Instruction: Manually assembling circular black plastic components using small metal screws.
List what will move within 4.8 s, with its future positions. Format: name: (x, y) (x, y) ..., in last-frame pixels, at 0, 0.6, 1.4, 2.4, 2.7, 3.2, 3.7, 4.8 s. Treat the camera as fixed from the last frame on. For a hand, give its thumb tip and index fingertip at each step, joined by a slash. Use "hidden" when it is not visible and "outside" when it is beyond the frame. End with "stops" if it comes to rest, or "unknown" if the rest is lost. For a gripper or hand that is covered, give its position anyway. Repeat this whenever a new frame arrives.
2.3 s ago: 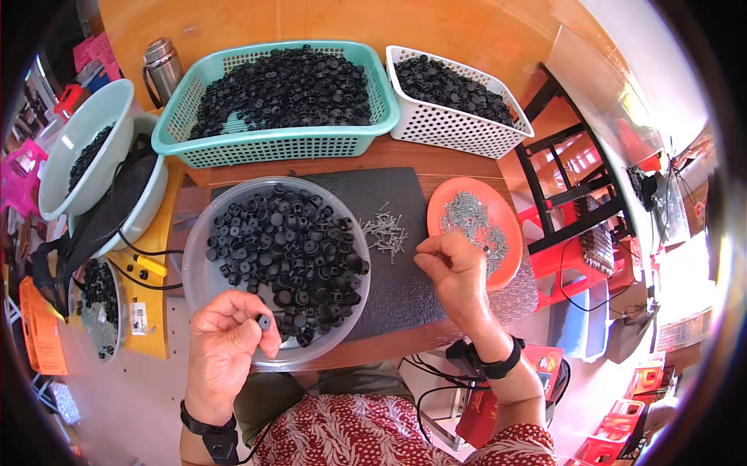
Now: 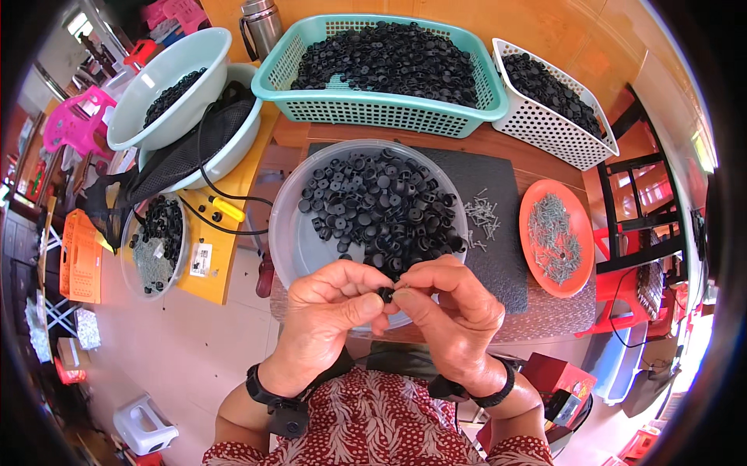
small black plastic wheel: (385, 294) (379, 294) (308, 260) (326, 262) (338, 270) (342, 273) (355, 286) (370, 291)
small metal screw: (394, 290) (385, 294) (320, 259) (335, 260) (347, 264) (353, 268) (365, 285) hidden
round black plastic cap: hidden hidden hidden (352, 274) (363, 285) (368, 287) (384, 282) (387, 288)
left hand: (377, 300)/(383, 281) (376, 302)/(375, 284) (303, 266)/(308, 253) (316, 266)/(327, 256) (323, 272)/(339, 265) (330, 276)/(343, 267) (344, 291)/(351, 273) (371, 303)/(360, 283)
right hand: (402, 298)/(409, 283) (396, 300)/(399, 293) (375, 259)/(362, 241) (356, 288)/(357, 256) (369, 299)/(374, 273) (380, 294)/(379, 275) (392, 302)/(392, 271) (398, 294)/(390, 267)

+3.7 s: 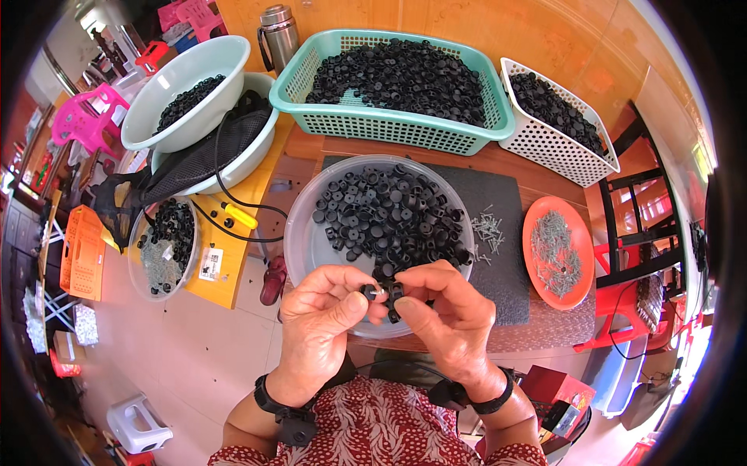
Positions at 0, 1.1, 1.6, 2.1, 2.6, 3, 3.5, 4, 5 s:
small black plastic wheel: (369, 292) (383, 298) (388, 298) (387, 299) (393, 303) (391, 302) (394, 304) (397, 303) (395, 313)
round black plastic cap: (396, 290) (398, 295) (397, 296) (395, 297) (399, 303) (396, 302) (398, 304) (401, 303) (399, 313)
left hand: (359, 297)/(365, 281) (383, 310)/(373, 290) (389, 309)/(377, 293) (390, 314)/(381, 288) (393, 318)/(388, 289) (394, 319)/(389, 285) (394, 318)/(394, 289) (399, 318)/(397, 292) (401, 330)/(393, 301)
right hand: (402, 309)/(404, 280) (409, 302)/(401, 276) (406, 305)/(404, 280) (405, 306)/(404, 284) (405, 311)/(407, 295) (404, 307)/(406, 294) (402, 308)/(407, 295) (407, 307)/(413, 291) (403, 320)/(408, 305)

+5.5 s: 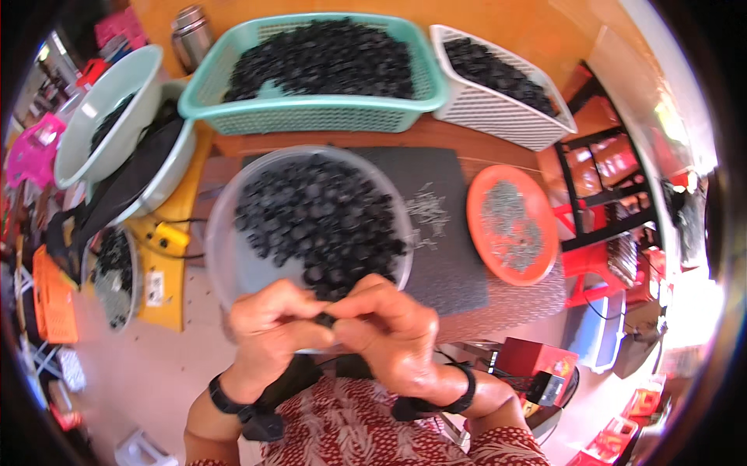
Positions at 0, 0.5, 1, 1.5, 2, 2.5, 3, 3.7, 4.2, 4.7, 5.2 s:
small black plastic wheel: (323, 319) (351, 271) hidden hidden hidden hidden hidden hidden hidden hidden hidden
round black plastic cap: (327, 319) (355, 271) hidden hidden hidden hidden hidden hidden hidden hidden hidden
small black plastic wheel: hidden hidden hidden hidden (274, 293) (273, 300) (297, 317) (312, 324) (314, 319) (317, 321) (270, 311)
small metal screw: hidden hidden hidden hidden hidden (425, 253) (384, 291) (320, 327) (319, 322) (298, 316) (281, 310)
left hand: (333, 332)/(313, 315) (336, 307)/(336, 271) (246, 278)/(241, 261) (278, 273)/(267, 270) (273, 303)/(268, 289) (274, 311)/(268, 295) (284, 325)/(293, 305) (297, 329)/(308, 308) (298, 323)/(306, 300) (313, 332)/(311, 308) (269, 318)/(268, 303)
right hand: (338, 327)/(335, 310) (355, 282)/(364, 259) (505, 90)/(511, 70) (456, 207)/(458, 197) (433, 250)/(438, 245) (440, 261)/(441, 255) (397, 305)/(394, 286) (331, 331)/(334, 321) (330, 329)/(330, 323) (334, 324)/(331, 315) (332, 291)/(319, 271)

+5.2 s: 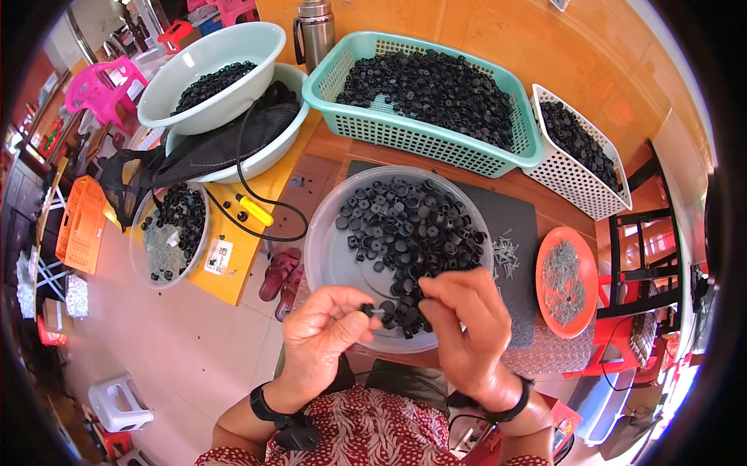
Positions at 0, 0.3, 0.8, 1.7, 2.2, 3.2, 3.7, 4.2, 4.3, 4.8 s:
small black plastic wheel: (366, 310) (347, 299) (340, 292) (393, 311) (406, 320) (413, 320) (411, 324) stops
small metal screw: (378, 311) (359, 298) (351, 291) (403, 313) (415, 322) hidden hidden hidden hidden hidden
round black plastic cap: hidden hidden (377, 273) (423, 312) (427, 320) (423, 318) (421, 324) stops
left hand: (367, 316)/(364, 302) (344, 305)/(345, 291) (336, 300)/(338, 284) (384, 318)/(389, 300) (401, 334)/(400, 308) (414, 330)/(409, 313) (415, 340)/(407, 313) (420, 346)/(417, 311) stops
right hand: (430, 304)/(433, 284) (387, 269)/(378, 256) (387, 282)/(388, 270) (428, 332)/(432, 304) (435, 329)/(433, 301) (431, 328)/(430, 301) (429, 330)/(432, 309) (427, 334)/(431, 318) stops

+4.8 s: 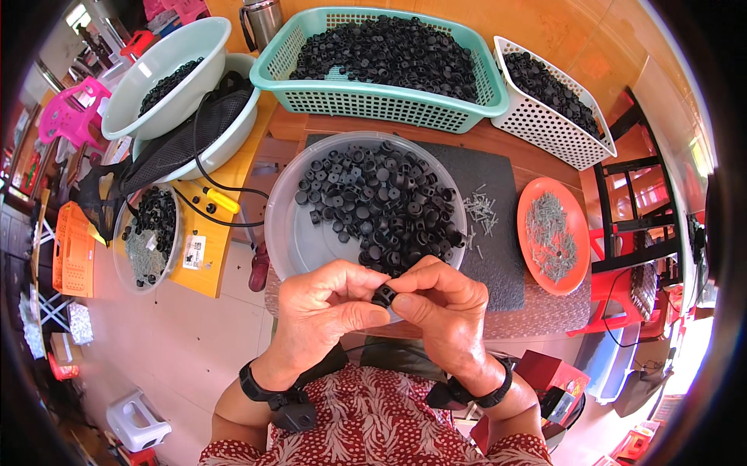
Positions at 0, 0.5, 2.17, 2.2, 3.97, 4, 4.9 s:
small black plastic wheel: (381, 296) (384, 304) (393, 309) (393, 309) (385, 287) stops
round black plastic cap: (386, 296) (388, 304) (398, 309) (398, 309) (388, 286) stops
left hand: (386, 314)/(382, 281) (390, 320)/(379, 291) (396, 343)/(384, 297) (397, 343)/(384, 297) (384, 308)/(371, 282) stops
right hand: (396, 303)/(395, 288) (394, 308)/(396, 295) (408, 314)/(410, 297) (408, 314)/(410, 297) (407, 279)/(399, 279) stops

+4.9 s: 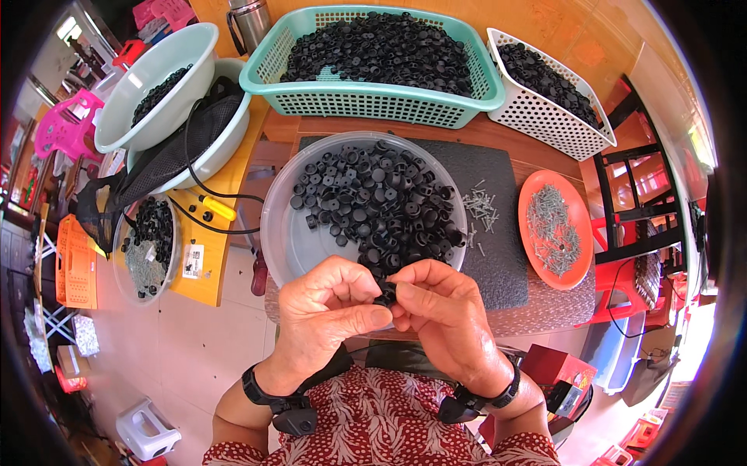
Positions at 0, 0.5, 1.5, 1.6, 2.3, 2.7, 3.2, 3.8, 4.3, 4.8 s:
small black plastic wheel: (385, 295) (384, 297) (389, 301) (392, 304) (401, 308) (410, 295) (415, 299) (434, 293) hidden hidden
round black plastic cap: (389, 292) (388, 296) (393, 301) (396, 304) (404, 308) (412, 296) (417, 299) (436, 293) hidden hidden
left hand: (387, 315)/(372, 289) (388, 317)/(383, 279) (393, 316)/(391, 289) (397, 317)/(392, 290) (409, 324)/(395, 302) (411, 313)/(410, 276) (395, 298)/(412, 272) (411, 314)/(421, 286) (326, 270)/(330, 250) (341, 289)/(356, 278)
right hand: (405, 286)/(398, 282) (404, 297)/(401, 283) (404, 303)/(404, 293) (406, 307)/(408, 294) (411, 315)/(413, 300) (424, 313)/(430, 286) (417, 306)/(432, 285) (430, 296)/(451, 282) (577, 89)/(585, 81) (505, 218)/(505, 211)

